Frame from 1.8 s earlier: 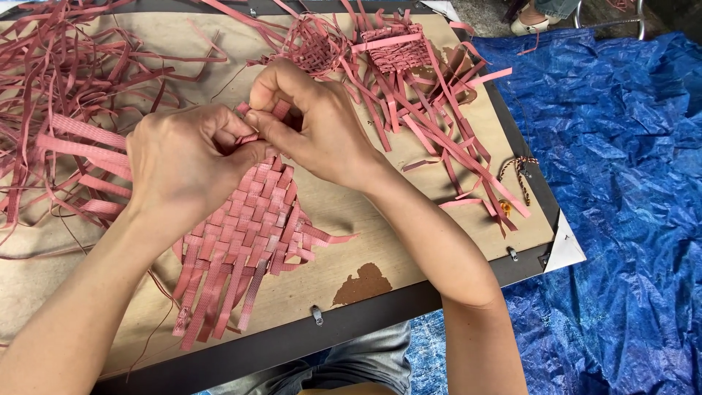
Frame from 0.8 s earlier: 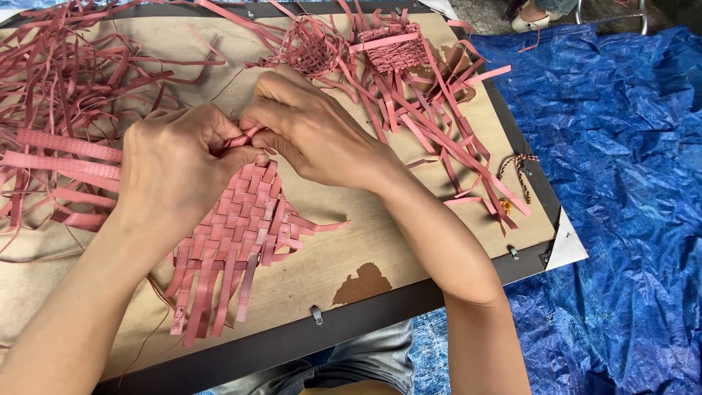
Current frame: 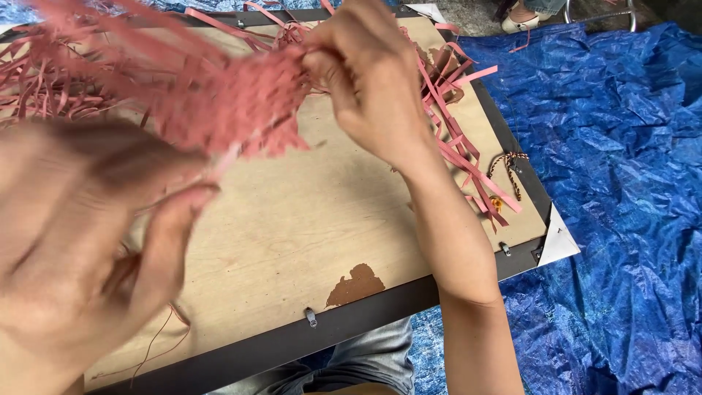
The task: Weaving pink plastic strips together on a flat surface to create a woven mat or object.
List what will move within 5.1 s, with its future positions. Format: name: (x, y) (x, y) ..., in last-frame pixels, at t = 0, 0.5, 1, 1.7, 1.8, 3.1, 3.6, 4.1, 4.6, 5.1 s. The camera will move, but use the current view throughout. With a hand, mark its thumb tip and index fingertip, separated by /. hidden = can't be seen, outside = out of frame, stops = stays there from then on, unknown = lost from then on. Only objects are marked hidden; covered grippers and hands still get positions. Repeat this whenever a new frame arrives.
pink woven mat with loose strip ends: (219, 99) (214, 117) (177, 134) (191, 128) (190, 127) (182, 126) (176, 124) (186, 128) (190, 128) (185, 129)
left hand: (214, 171)/(192, 151) (215, 138)/(263, 147) (242, 165)/(249, 204) (243, 161)/(260, 184) (244, 161)/(261, 182) (247, 175)/(260, 191) (235, 168)/(254, 191) (259, 179)/(268, 194) (249, 176)/(255, 188) (256, 170)/(259, 182)
right hand: (312, 49)/(315, 57) (295, 169)/(290, 160) (264, 200)/(266, 207) (263, 200)/(252, 204) (263, 200)/(251, 202) (265, 197)/(254, 197) (261, 192)/(257, 196) (259, 194)/(261, 196) (263, 196)/(268, 195) (263, 199)/(278, 142)

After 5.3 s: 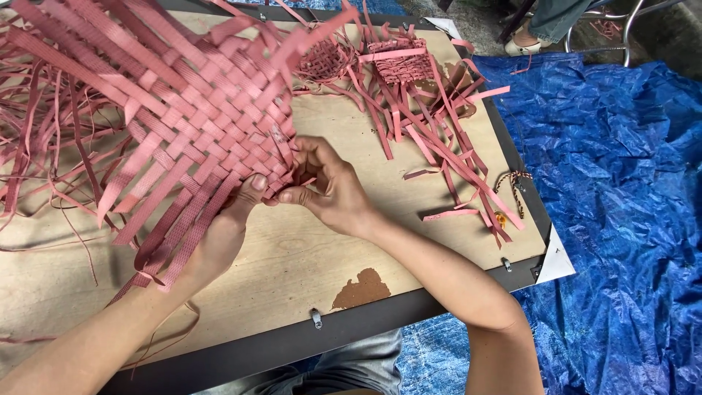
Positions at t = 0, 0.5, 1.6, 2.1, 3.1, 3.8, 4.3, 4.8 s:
pink woven mat with loose strip ends: (214, 114) (222, 116) (209, 110) (207, 116) (193, 100) (268, 210) (318, 250) (293, 210)
left hand: (275, 166)/(276, 178) (281, 171)/(282, 184) (265, 169)/(270, 185) (277, 173)/(273, 190) (257, 164)/(270, 180) (263, 180)/(268, 160) (278, 206)/(301, 203) (249, 175)/(255, 124)
right hand: (280, 194)/(292, 145) (272, 190)/(286, 179) (283, 193)/(290, 162) (286, 183)/(297, 162) (307, 173)/(298, 152) (305, 171)/(291, 155) (306, 189)/(287, 158) (283, 158)/(274, 109)

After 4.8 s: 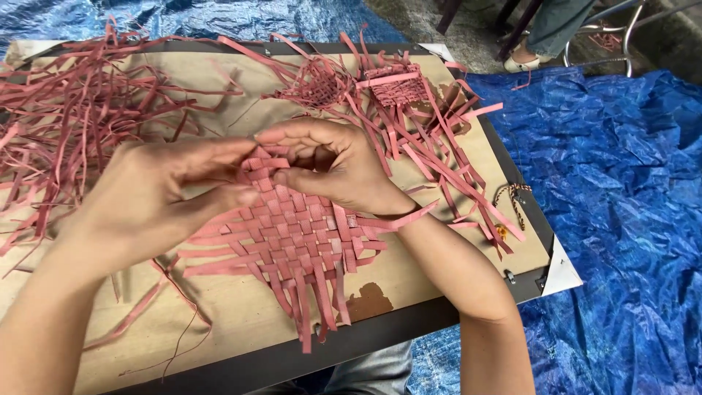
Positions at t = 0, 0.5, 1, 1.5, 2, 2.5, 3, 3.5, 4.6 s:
pink woven mat with loose strip ends: (285, 225) (252, 199) (251, 199) (263, 184) (276, 185) (264, 168) (267, 182) (278, 208) (265, 224)
left hand: (244, 194)/(249, 149) (240, 151)/(241, 130) (232, 157)/(247, 145) (212, 164)/(260, 159) (259, 162)/(273, 147) (232, 151)/(251, 146) (244, 148)/(259, 152) (256, 175)/(274, 186) (270, 209)/(277, 203)
right hand: (275, 178)/(265, 135) (291, 148)/(261, 113) (281, 202)/(271, 148) (279, 194)/(280, 157) (286, 168)/(287, 165) (272, 165)/(276, 156) (285, 178)/(279, 170) (306, 210)/(292, 200) (259, 219)/(284, 225)

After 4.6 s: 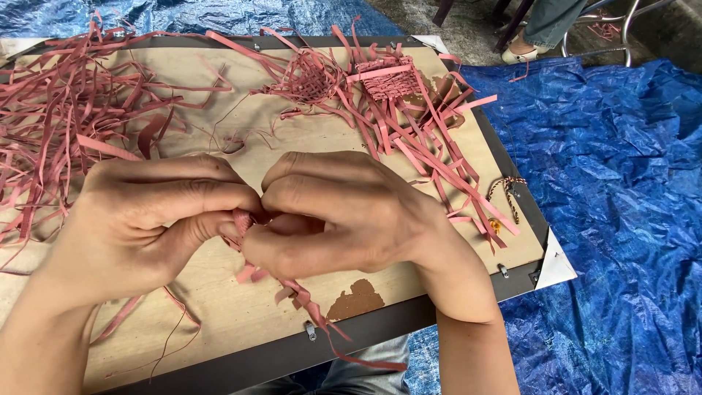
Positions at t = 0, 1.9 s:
right hand: (234, 233)/(261, 238) (377, 87)/(376, 89)

